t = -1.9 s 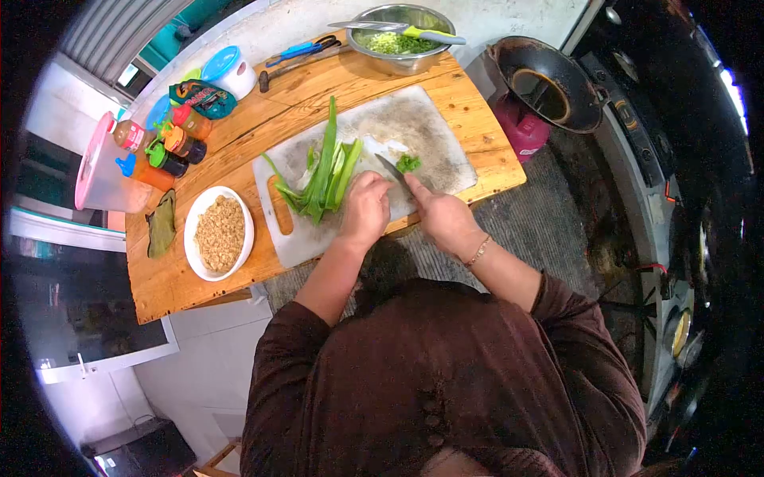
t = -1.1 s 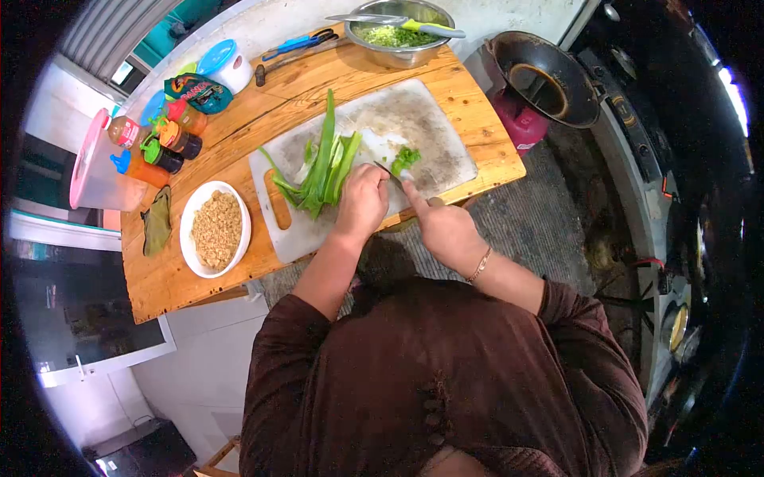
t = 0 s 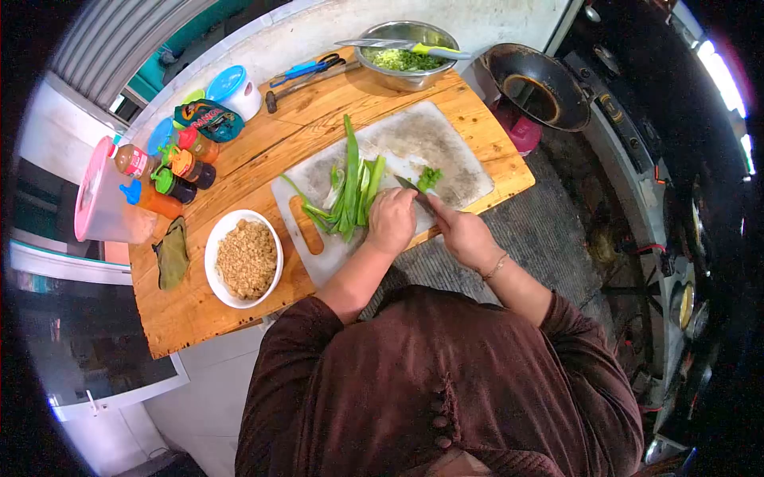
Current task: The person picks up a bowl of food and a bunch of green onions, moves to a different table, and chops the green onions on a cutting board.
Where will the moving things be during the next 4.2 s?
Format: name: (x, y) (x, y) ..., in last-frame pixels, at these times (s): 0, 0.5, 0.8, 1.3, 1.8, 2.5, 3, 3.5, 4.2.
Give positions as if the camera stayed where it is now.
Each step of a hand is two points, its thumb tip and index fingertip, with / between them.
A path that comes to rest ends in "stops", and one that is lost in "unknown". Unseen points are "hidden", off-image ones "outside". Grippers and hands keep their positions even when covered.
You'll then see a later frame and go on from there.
small kitchen knife: (417, 192) (411, 207) (424, 178) (420, 187) (414, 186) (426, 184) (426, 183) (417, 190) (409, 183)
bunch of green onions: (351, 197) (339, 197) (334, 198) (341, 191) stops
left hand: (409, 199)/(413, 196) (379, 183)/(373, 171) (378, 176)/(368, 164) (400, 198)/(402, 195) (399, 208)/(408, 199) (397, 209)/(386, 191) (402, 205)/(403, 192) stops
right hand: (443, 222)/(434, 196) (435, 236)/(425, 209) (443, 209)/(438, 182) (441, 223)/(436, 193) (441, 226)/(428, 189) (444, 210)/(437, 183) (445, 219)/(441, 187) (442, 233)/(430, 196) (434, 224)/(422, 187)

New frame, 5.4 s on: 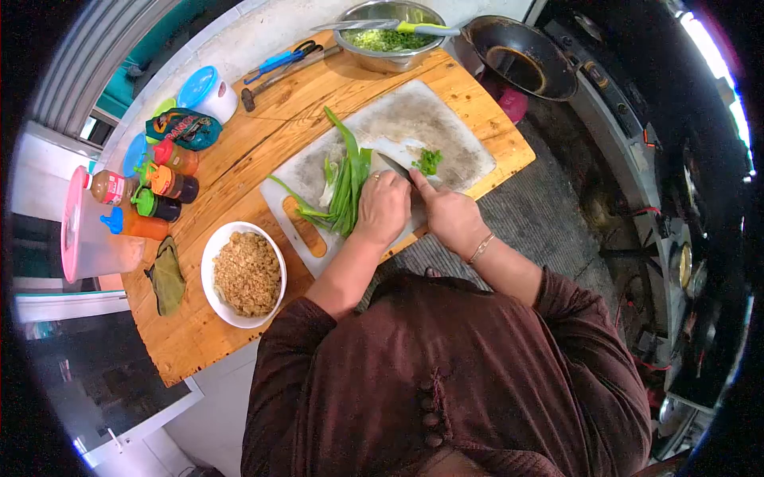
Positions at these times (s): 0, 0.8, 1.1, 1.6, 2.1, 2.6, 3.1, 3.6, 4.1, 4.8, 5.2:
small kitchen knife: (401, 171) (426, 157) (443, 156) (446, 161) (436, 168) (438, 187) (436, 166) (440, 179) (430, 172) (427, 179) (425, 170)
long green onion leaf: (355, 161) (352, 140) (389, 170) (364, 217) (369, 213) (359, 222) stops
left hand: (406, 187)/(405, 188) (360, 119)/(351, 122) (402, 169)/(401, 155) (415, 191)/(399, 166) (405, 213)/(393, 190) (407, 180)/(407, 165) (401, 183)/(404, 172) (410, 183)/(419, 170) (411, 186)/(417, 175) stops
right hand: (432, 205)/(415, 173) (447, 186)/(441, 160) (463, 184)/(458, 160) (462, 195)/(462, 163) (457, 207)/(451, 175) (460, 221)/(454, 192) (461, 190)/(453, 168) (468, 220)/(455, 185) (459, 214)/(444, 177) (455, 224)/(442, 185) (453, 207)/(437, 172)

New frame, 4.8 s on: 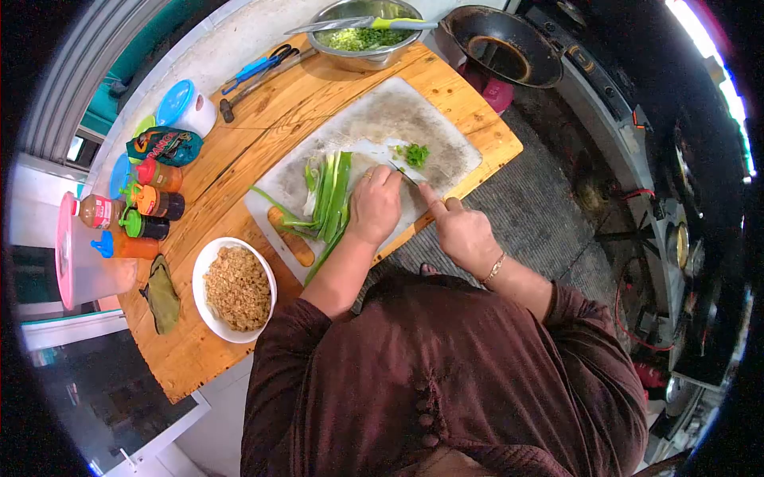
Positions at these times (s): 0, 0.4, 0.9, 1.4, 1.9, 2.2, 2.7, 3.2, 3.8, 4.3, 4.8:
small kitchen knife: (411, 180) (409, 170) (402, 165) (390, 169) (398, 184) (398, 175) (415, 179) (397, 175) (414, 172) (420, 172) (417, 166)
left hand: (395, 188)/(399, 179) (391, 189)/(397, 178) (390, 187)/(394, 178) (391, 185)/(394, 178) (384, 195)/(388, 186) (381, 196)/(384, 187) (393, 190)/(396, 184) (393, 195)/(396, 186) (403, 176)/(402, 167) (401, 179)/(401, 173) (397, 180)/(399, 174)
right hand: (443, 224)/(427, 185) (440, 207)/(421, 172) (424, 197)/(413, 163) (425, 201)/(406, 168) (430, 224)/(413, 188) (425, 204)/(410, 174) (451, 223)/(432, 184) (427, 205)/(409, 171) (447, 203)/(429, 174) (457, 204)/(435, 174) (454, 190)/(432, 165)

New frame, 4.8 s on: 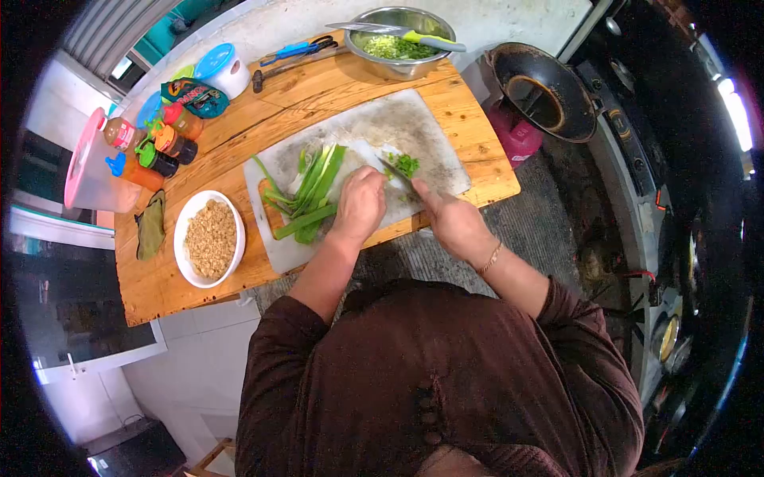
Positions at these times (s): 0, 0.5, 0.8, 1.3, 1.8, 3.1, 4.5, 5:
small kitchen knife: (402, 178) (388, 172) (395, 183) (390, 176) (395, 188) (390, 192) (377, 198) (400, 184)
long green onion leaf: (322, 213) (318, 215) (318, 213) (318, 214) (317, 213) (314, 216) (308, 220) (318, 222)
left hand: (380, 187)/(384, 182) (378, 190)/(383, 182) (376, 186)/(381, 180) (376, 190)/(382, 183) (375, 192)/(380, 183) (364, 197)/(372, 190) (364, 197)/(365, 194) (371, 197)/(376, 192)
right hand: (431, 210)/(417, 180) (416, 199)/(399, 170) (432, 220)/(410, 186) (417, 207)/(402, 174) (427, 230)/(410, 193) (428, 228)/(407, 194) (410, 231)/(389, 198) (426, 211)/(413, 185)

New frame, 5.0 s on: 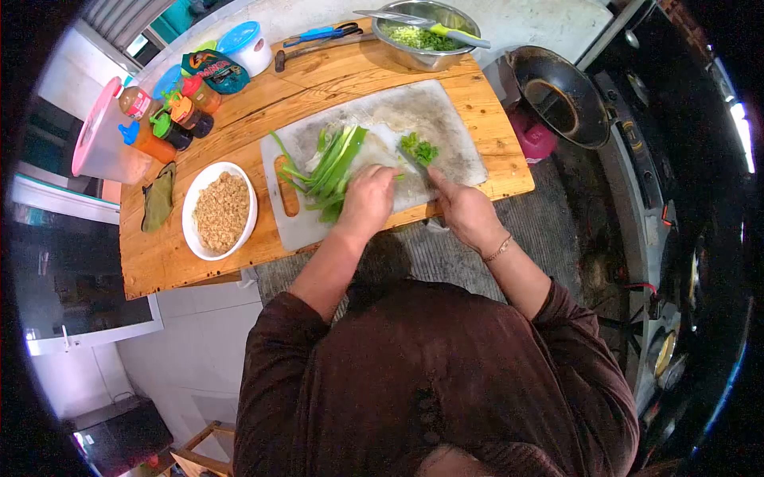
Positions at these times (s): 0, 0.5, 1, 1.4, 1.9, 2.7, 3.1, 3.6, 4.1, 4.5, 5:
small kitchen knife: (419, 169) (411, 168) (418, 177) (408, 167) (397, 165) (398, 177) (386, 168) (383, 170) (408, 165) (405, 164) (400, 163)
right hand: (443, 198)/(432, 172) (439, 208)/(423, 174) (445, 220)/(429, 186) (436, 202)/(420, 166) (426, 199)/(409, 165) (430, 218)/(416, 178) (418, 204)/(400, 168) (413, 210)/(397, 171) (440, 204)/(423, 166) (433, 204)/(418, 166) (432, 204)/(413, 167)

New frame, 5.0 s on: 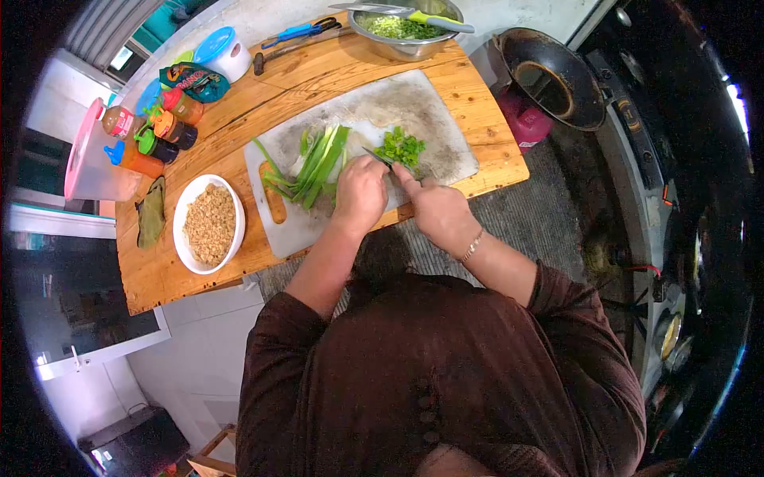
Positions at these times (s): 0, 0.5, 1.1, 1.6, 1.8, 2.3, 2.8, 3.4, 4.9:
small kitchen knife: (384, 161) (391, 169) (380, 171) (385, 178) (379, 170) (373, 169) (377, 170) (398, 152) (387, 170)
left hand: (380, 175)/(384, 171) (378, 174)/(382, 170) (375, 186)/(383, 181) (370, 175)/(373, 172) (370, 183)/(371, 170) (358, 182)/(340, 174) (357, 177)/(348, 150) (367, 181)/(373, 163) (375, 182)/(375, 176)
right hand: (420, 202)/(398, 164) (426, 209)/(404, 171) (415, 210)/(396, 173) (419, 214)/(398, 177) (409, 204)/(386, 169) (409, 207)/(388, 168) (402, 202)/(388, 167) (423, 193)/(413, 157) (423, 208)/(404, 172)

